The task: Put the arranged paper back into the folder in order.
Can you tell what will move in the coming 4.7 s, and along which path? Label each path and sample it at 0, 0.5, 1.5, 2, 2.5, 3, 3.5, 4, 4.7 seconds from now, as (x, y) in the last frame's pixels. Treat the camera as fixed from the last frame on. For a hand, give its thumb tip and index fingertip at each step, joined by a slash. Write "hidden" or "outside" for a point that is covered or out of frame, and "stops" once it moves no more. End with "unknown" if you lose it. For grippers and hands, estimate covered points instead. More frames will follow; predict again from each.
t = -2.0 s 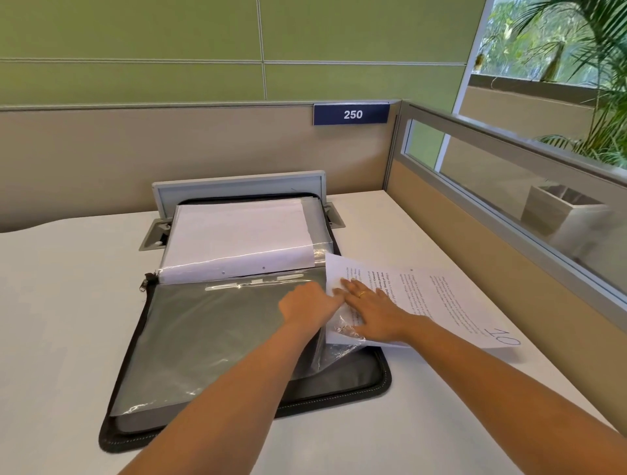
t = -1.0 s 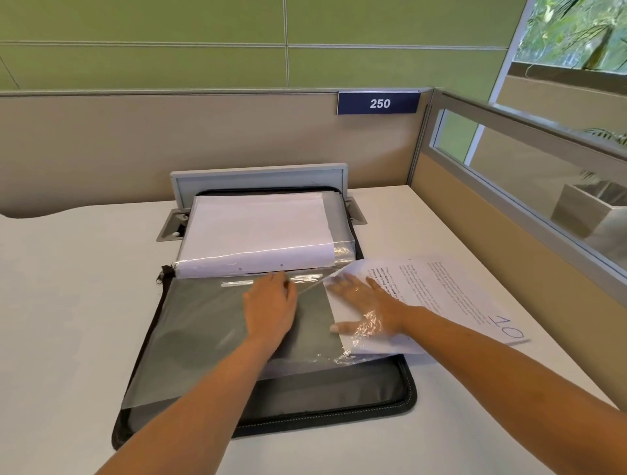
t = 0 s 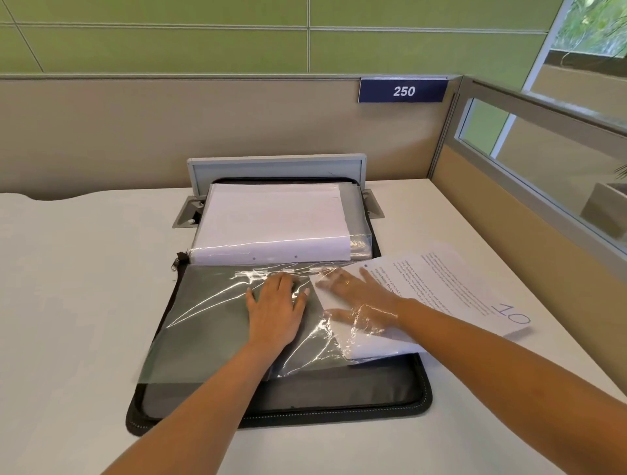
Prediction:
printed sheet numbered 10: (413, 302) (417, 311) (420, 311) (406, 317) (398, 321) (369, 319) (368, 319) (367, 319) (300, 316)
left hand: (302, 285)/(298, 278) (306, 291)/(297, 280) (312, 296)/(303, 282) (327, 302)/(318, 283) (334, 314)/(324, 286) (340, 317)/(330, 288) stops
right hand: (322, 314)/(314, 282) (355, 344)/(329, 298) (373, 310)/(362, 287) (390, 311)/(394, 285) (419, 314)/(436, 293) (403, 307)/(412, 290) (421, 305)/(435, 291) (462, 308)/(457, 299) (400, 305)/(398, 297)

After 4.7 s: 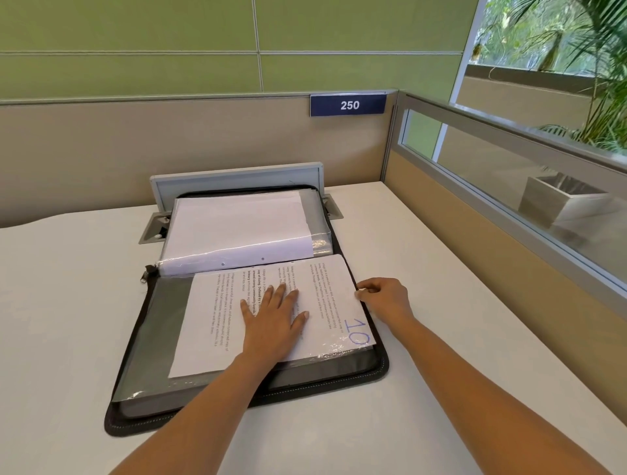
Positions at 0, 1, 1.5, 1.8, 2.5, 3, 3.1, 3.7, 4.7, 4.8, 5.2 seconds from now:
black zip folder with clear sleeves: (247, 284) (247, 284) (247, 284) (247, 284) (247, 284) (247, 284) (247, 284) (243, 288) (227, 291) (224, 291) (214, 292)
printed sheet numbered 10: (270, 311) (248, 311) (248, 309) (248, 310) (238, 313) (238, 315) (238, 315) (239, 324) (237, 334) (236, 333) (226, 336)
left hand: (304, 306)/(295, 284) (297, 305)/(289, 284) (291, 300)/(282, 283) (285, 301)/(277, 284) (284, 304)/(276, 287) (243, 312)/(232, 288) (243, 313)/(233, 288) (250, 325)/(232, 298) (173, 315)/(171, 286) (173, 319)/(169, 289) (162, 334)/(160, 300)
right hand: (359, 291)/(357, 284) (331, 300)/(339, 298) (336, 299)/(337, 292) (327, 291)/(332, 286) (328, 292)/(329, 287) (339, 295)/(343, 279) (328, 297)/(331, 283) (303, 333)/(316, 297) (261, 346)/(298, 321) stops

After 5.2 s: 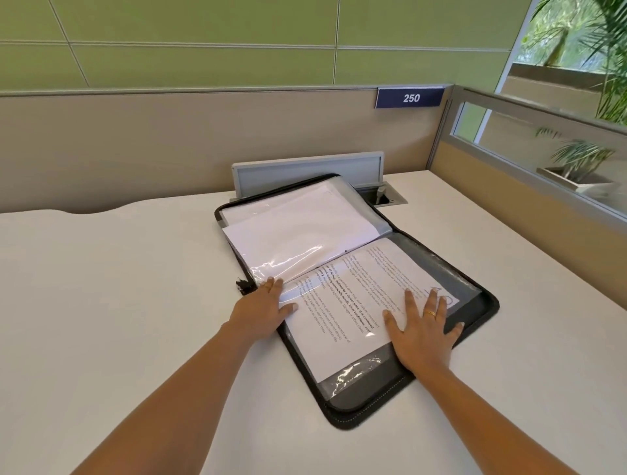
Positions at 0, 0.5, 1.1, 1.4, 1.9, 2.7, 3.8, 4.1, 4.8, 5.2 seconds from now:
black zip folder with clear sleeves: (341, 264) (341, 267) (351, 284) (350, 284) (297, 292) (256, 312) (277, 313) stops
printed sheet numbered 10: (356, 302) (356, 304) (397, 312) (400, 309) (352, 300) (317, 297) (326, 298) (326, 298) (326, 298) hidden
left hand: (296, 302)/(280, 274) (292, 281)/(281, 257) (284, 267)/(271, 247) (287, 275)/(270, 255) (231, 300)/(202, 289) (184, 339)/(154, 349) (115, 361)/(104, 334) (111, 359)/(106, 336) (111, 361)/(104, 340) (111, 362)/(104, 341)
right hand: (388, 310)/(411, 288) (387, 308)/(404, 288) (437, 314)/(436, 284) (445, 297)/(472, 283) (389, 279)/(403, 259) (327, 317)/(336, 287) (198, 357)/(222, 310) (172, 389)/(205, 324) (374, 281)/(374, 286) (294, 299)/(296, 287)

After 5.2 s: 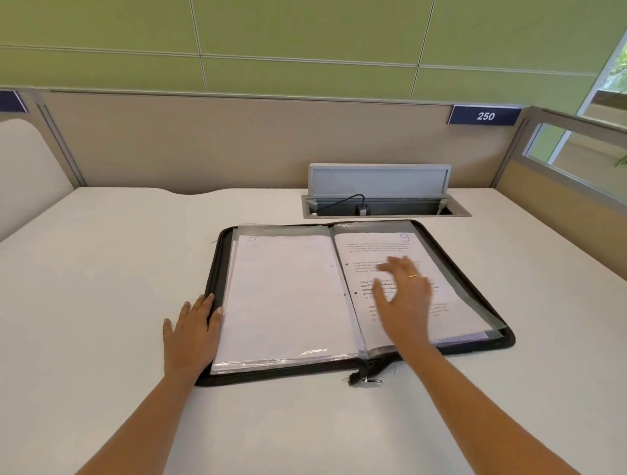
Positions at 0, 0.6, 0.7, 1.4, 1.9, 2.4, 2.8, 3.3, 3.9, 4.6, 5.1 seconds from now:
left hand: (216, 309)/(208, 294) (214, 309)/(208, 294) (213, 309)/(208, 294) (248, 296)/(213, 291) (301, 315)/(254, 299) (304, 316)/(300, 277) (334, 273)/(309, 281) (330, 298)/(334, 303) (280, 284)/(270, 281) (313, 314)/(256, 303) (384, 279)/(354, 243)
right hand: (376, 279)/(376, 269) (293, 322)/(305, 297) (313, 306)/(314, 303) (499, 298)/(490, 292) (470, 315)/(477, 306) (469, 317)/(474, 306) (476, 313)/(476, 305) (425, 336)/(419, 305) (451, 303)/(458, 290) (476, 319)/(485, 295) (459, 321)/(454, 302)

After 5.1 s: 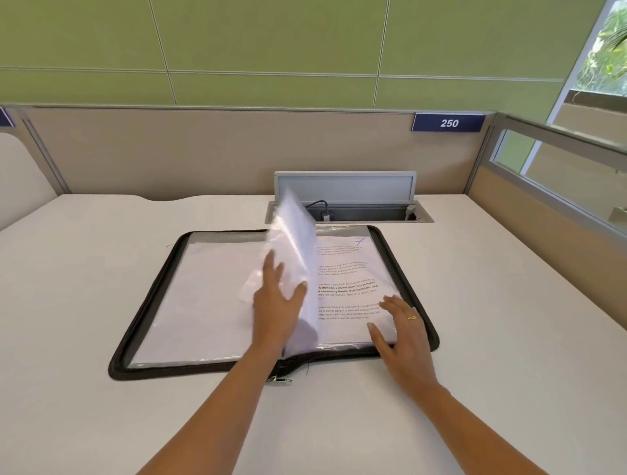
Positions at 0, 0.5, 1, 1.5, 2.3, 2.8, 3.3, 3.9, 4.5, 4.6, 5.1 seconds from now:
left hand: (300, 281)/(272, 246) (265, 306)/(233, 286) (230, 318)/(171, 312) (224, 320)/(194, 297) (226, 320)/(186, 309) (221, 325)/(173, 310) (279, 269)/(279, 257) (221, 324)/(166, 316) (222, 326)/(178, 308) (218, 328)/(190, 302) (316, 304)/(324, 284)
right hand: (373, 323)/(377, 305) (410, 304)/(417, 298) (404, 327)/(407, 302) (397, 328)/(398, 308) (378, 322)/(414, 291) (386, 325)/(384, 322) (399, 318)/(391, 309) (383, 329)/(386, 314) (385, 330)/(386, 315) (384, 329)/(386, 314) (396, 322)/(397, 301)

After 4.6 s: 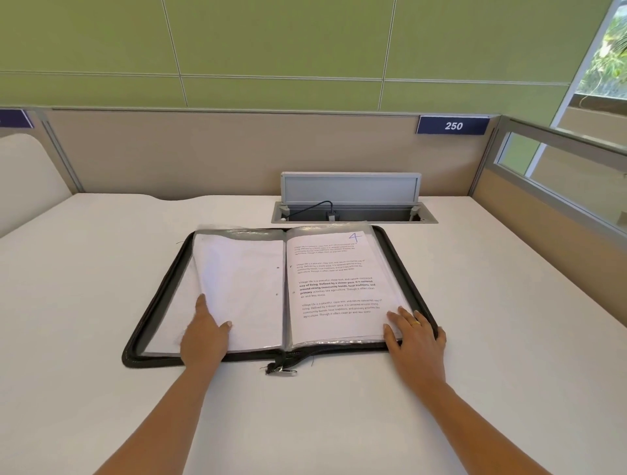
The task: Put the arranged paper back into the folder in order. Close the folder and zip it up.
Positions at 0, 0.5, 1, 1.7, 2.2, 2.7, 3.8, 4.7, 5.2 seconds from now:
black zip folder with clear sleeves: (285, 293) (285, 293) (285, 293) (285, 293) (285, 293) (285, 293) (285, 293) (287, 293) (296, 283)
left hand: (226, 321)/(199, 296) (321, 297)/(329, 278) (227, 322)/(169, 315) (290, 285)/(278, 256) (257, 312)/(248, 295) (228, 317)/(175, 310) (250, 316)/(246, 305) (171, 311)/(135, 312) (153, 205)/(155, 218)
right hand: (388, 324)/(389, 311) (399, 316)/(400, 297) (381, 326)/(381, 312) (394, 316)/(389, 306) (387, 319)/(390, 297) (393, 316)/(398, 295) (380, 324)/(376, 310) (384, 328)/(387, 313) (381, 317)/(383, 307)

